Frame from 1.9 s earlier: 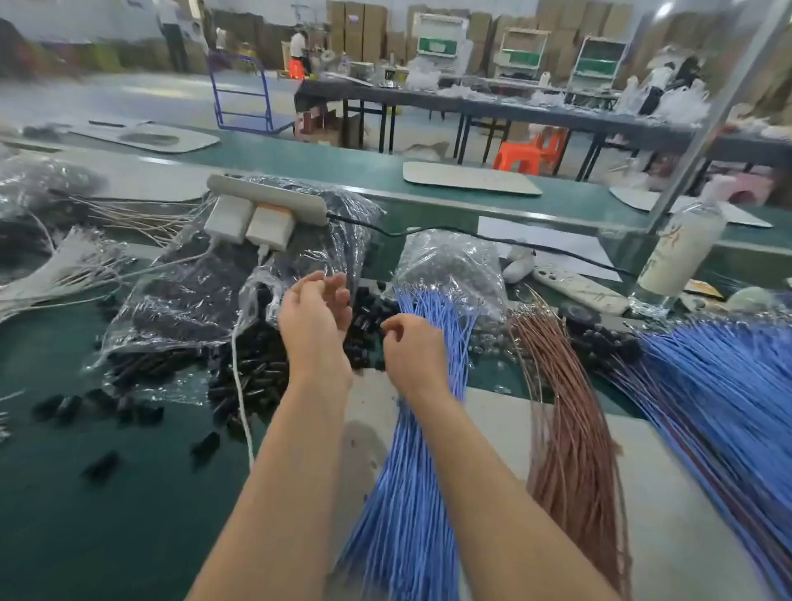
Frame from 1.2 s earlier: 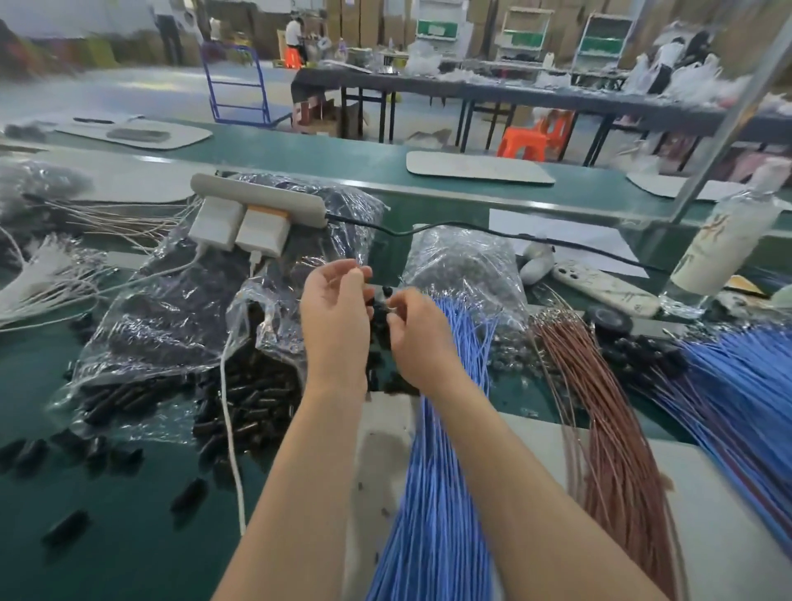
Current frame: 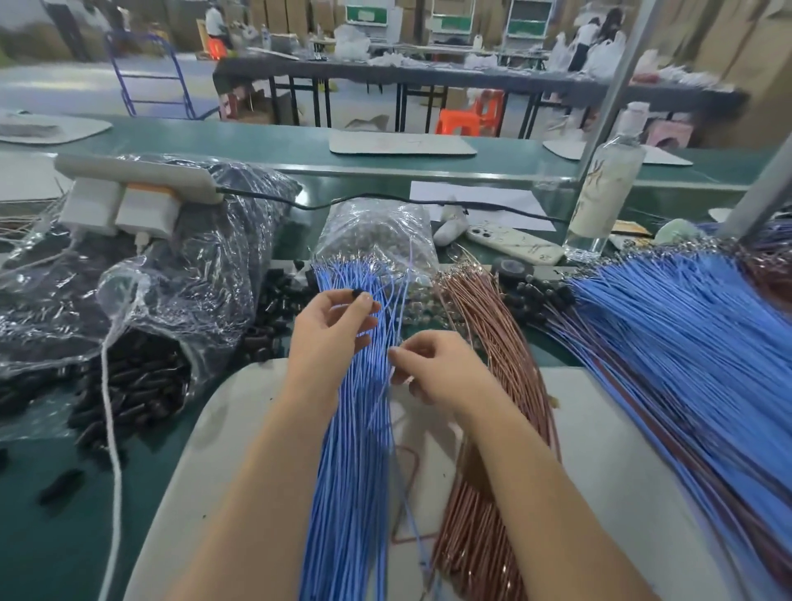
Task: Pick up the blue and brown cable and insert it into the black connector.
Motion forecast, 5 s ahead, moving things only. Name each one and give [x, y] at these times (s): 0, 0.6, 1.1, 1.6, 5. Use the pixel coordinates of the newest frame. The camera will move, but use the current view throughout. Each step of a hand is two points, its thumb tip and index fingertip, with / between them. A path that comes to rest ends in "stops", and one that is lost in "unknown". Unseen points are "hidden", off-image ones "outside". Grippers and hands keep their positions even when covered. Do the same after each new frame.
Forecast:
black connector: [358, 295] [420, 319] [390, 319] [400, 321] [410, 304]
blue cable: [395, 372] [484, 294] [485, 287] [486, 281] [416, 400]
left hand: [364, 295]/[364, 295] [423, 328]/[427, 327] [393, 323]/[396, 312] [403, 327]/[413, 316] [416, 315]/[412, 309]
right hand: [389, 349]/[390, 367] [441, 299]/[429, 303] [466, 286]/[458, 288] [444, 293]/[437, 297] [387, 338]/[380, 328]

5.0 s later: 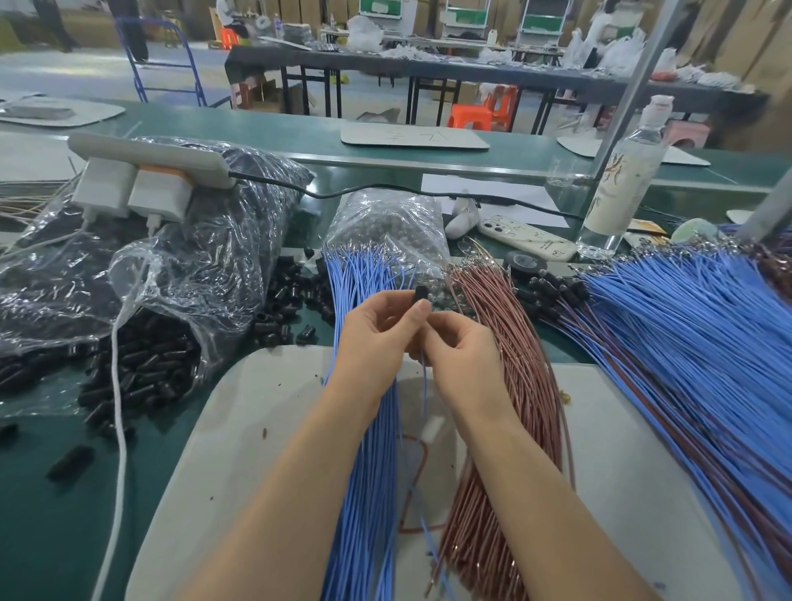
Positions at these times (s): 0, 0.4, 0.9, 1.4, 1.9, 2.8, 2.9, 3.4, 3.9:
black connector: [421, 294] [424, 292] [407, 286] [384, 290] [404, 297] [449, 314] [434, 297] [402, 279] [418, 299]
blue cable: [424, 390] [425, 389] [419, 397] [388, 395] [399, 405] [432, 418] [429, 405] [420, 384] [401, 410]
brown cable: hidden hidden hidden [472, 353] [473, 355] [480, 270] [453, 292] [419, 346] [525, 262]
left hand: [426, 305]/[423, 298] [429, 305]/[426, 295] [413, 294]/[415, 290] [387, 287]/[399, 296] [402, 295]/[414, 299] [450, 326]/[465, 322] [436, 309]/[452, 304] [408, 287]/[430, 286] [416, 309]/[424, 292]
right hand: [397, 327]/[389, 317] [406, 324]/[401, 323] [413, 321]/[411, 328] [476, 346]/[477, 329] [483, 336]/[477, 329] [515, 252]/[530, 247] [473, 276]/[459, 291] [418, 333]/[393, 345] [513, 265]/[502, 269]

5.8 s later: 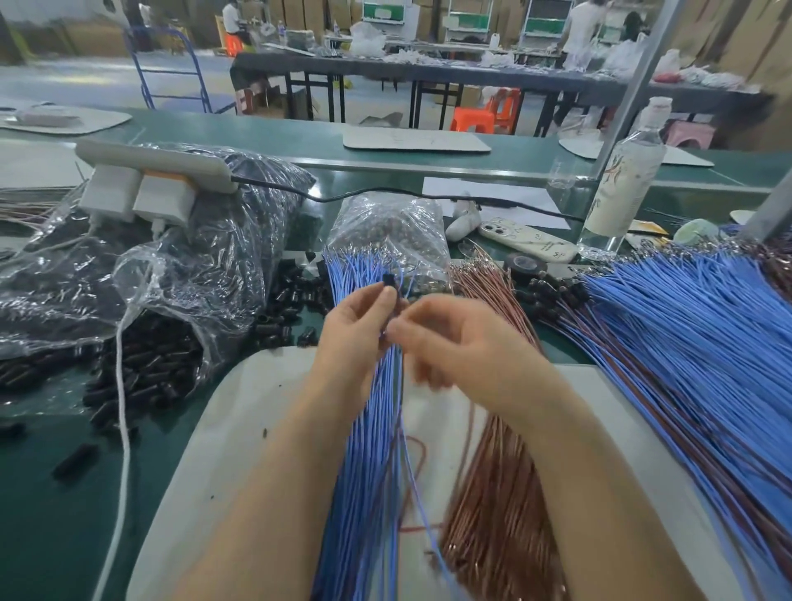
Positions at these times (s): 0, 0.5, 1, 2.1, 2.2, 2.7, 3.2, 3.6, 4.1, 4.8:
black connector: [389, 281] [414, 289] [416, 292] [399, 286] [398, 290] [401, 296] [406, 283] [411, 288] [415, 297] [420, 309]
blue cable: [400, 403] [408, 405] [403, 412] [399, 411] [401, 414] [410, 415] [408, 405] [408, 410] [405, 429] [406, 429]
brown cable: [398, 415] [411, 412] [409, 412] [395, 424] [397, 427] [396, 441] [398, 431] [397, 429] [396, 442] [393, 448]
left hand: [394, 290]/[396, 287] [416, 298]/[418, 289] [418, 299]/[421, 291] [399, 295]/[407, 277] [397, 300]/[405, 282] [397, 307]/[410, 290] [403, 292]/[416, 275] [408, 295]/[421, 279] [426, 319]/[431, 295] [418, 316]/[434, 317]

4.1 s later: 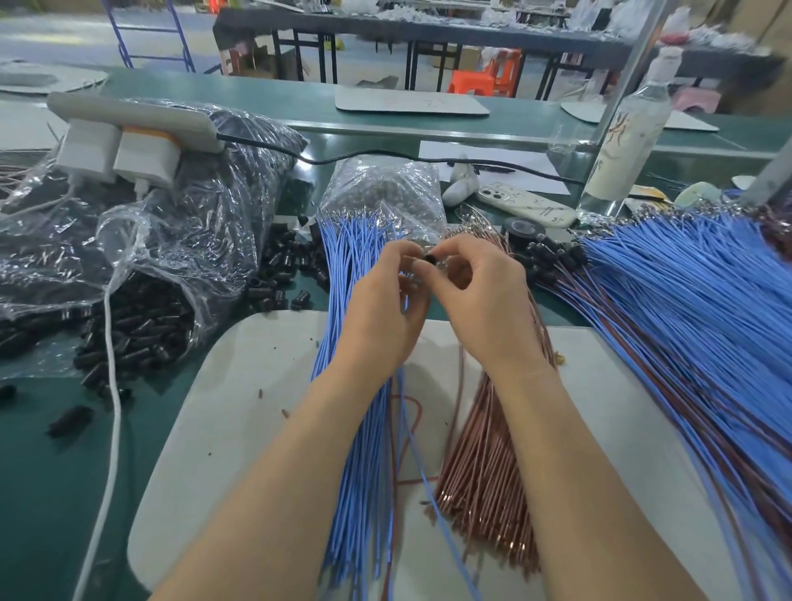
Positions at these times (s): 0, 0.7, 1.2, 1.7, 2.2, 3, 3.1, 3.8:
black connector: [411, 259] [416, 272] [415, 274] [437, 282] [408, 266] [418, 262] [423, 262] [414, 269]
small clear cap: [428, 258] [426, 259] [425, 265] [447, 276] [444, 261] [429, 270] hidden hidden
left hand: [423, 281]/[428, 256] [415, 278]/[431, 279] [407, 278]/[421, 286] [431, 287]/[441, 276] [406, 275]/[417, 262] [412, 274]/[428, 254] [417, 274]/[429, 251] [402, 291]/[411, 303]
right hand: [414, 261]/[427, 258] [433, 256]/[427, 245] [434, 265]/[423, 259] [449, 274]/[445, 269] [449, 252]/[449, 253] [416, 273]/[420, 260] [423, 267]/[427, 261] [405, 274]/[417, 270]

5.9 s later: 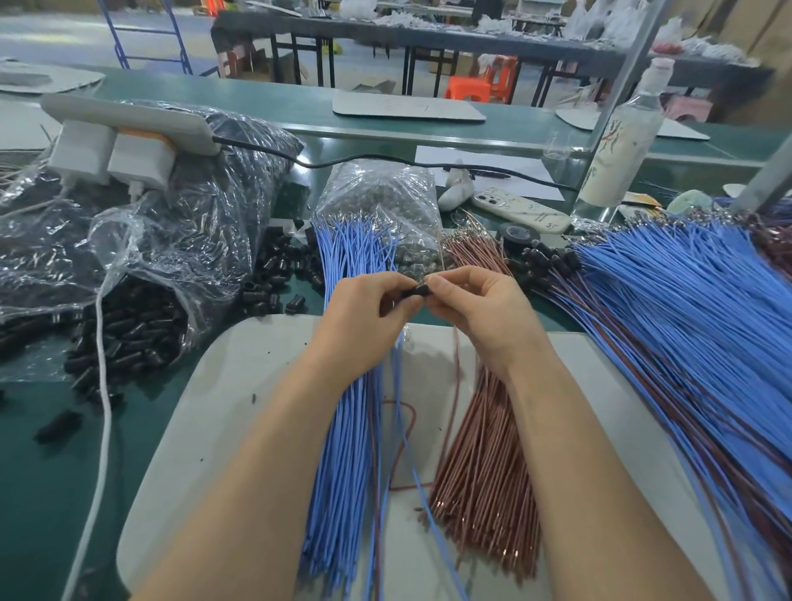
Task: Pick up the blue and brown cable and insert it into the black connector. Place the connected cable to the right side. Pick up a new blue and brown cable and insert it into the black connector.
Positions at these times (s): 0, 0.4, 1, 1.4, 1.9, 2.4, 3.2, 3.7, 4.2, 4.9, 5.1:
black connector: [418, 291] [412, 154] hidden hidden hidden hidden hidden hidden hidden hidden hidden
blue cable: [397, 403] [395, 342] [662, 419] hidden hidden hidden hidden hidden hidden hidden hidden
brown cable: [375, 415] [389, 342] [656, 402] hidden hidden hidden hidden hidden hidden hidden hidden
small clear cap: [428, 289] [416, 138] hidden hidden hidden hidden hidden hidden hidden hidden hidden
black connector: hidden hidden hidden hidden hidden hidden [419, 244] [350, 232] [383, 259] [395, 265] [405, 269]
blue cable: hidden hidden hidden hidden hidden hidden hidden [368, 341] [424, 372] [470, 258] [473, 256]
left hand: [418, 297]/[426, 293] [417, 157]/[420, 152] [623, 290]/[625, 299] [609, 274]/[611, 267] [284, 222]/[289, 212] [219, 230]/[221, 216] [418, 257]/[426, 243] [356, 244]/[355, 230] [385, 265]/[388, 246] [401, 266]/[409, 270] [407, 275]/[412, 273]
right hand: [426, 280]/[428, 282] [427, 226]/[375, 241] [664, 391]/[666, 386] [620, 315]/[623, 305] [379, 269]/[369, 268] [318, 286]/[312, 267] [421, 223]/[421, 243] [346, 330]/[373, 333] [390, 302]/[392, 323] [540, 230]/[542, 230] [493, 242]/[493, 242]

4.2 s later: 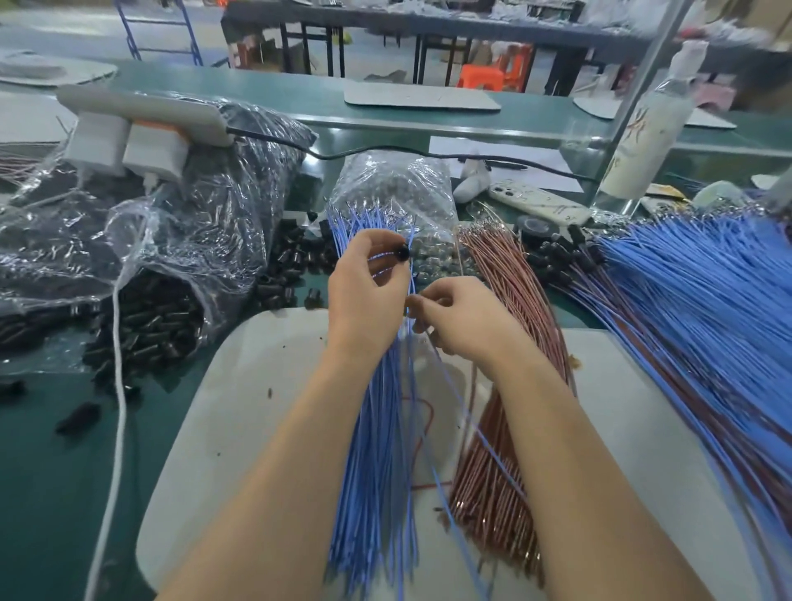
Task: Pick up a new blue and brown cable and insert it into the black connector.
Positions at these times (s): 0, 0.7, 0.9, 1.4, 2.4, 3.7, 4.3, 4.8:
black connector: [402, 253] [414, 260] [424, 263] [412, 270] [423, 270] [408, 244] [427, 248] [412, 244]
blue cable: [443, 369] [492, 252] [495, 251] [508, 227] [510, 227] [414, 353] [436, 356] [434, 355]
left hand: [403, 260]/[408, 240] [421, 260]/[429, 265] [427, 270]/[431, 268] [412, 276]/[424, 264] [420, 273]/[424, 249] [418, 253]/[430, 251] [427, 258]/[428, 251] [414, 254]/[414, 249]
right hand: [408, 297]/[410, 319] [566, 223]/[569, 224] [516, 236]/[516, 236] [507, 222]/[498, 226] [495, 222]/[489, 230] [403, 285]/[406, 301] [431, 276]/[422, 283] [416, 291]/[412, 301]

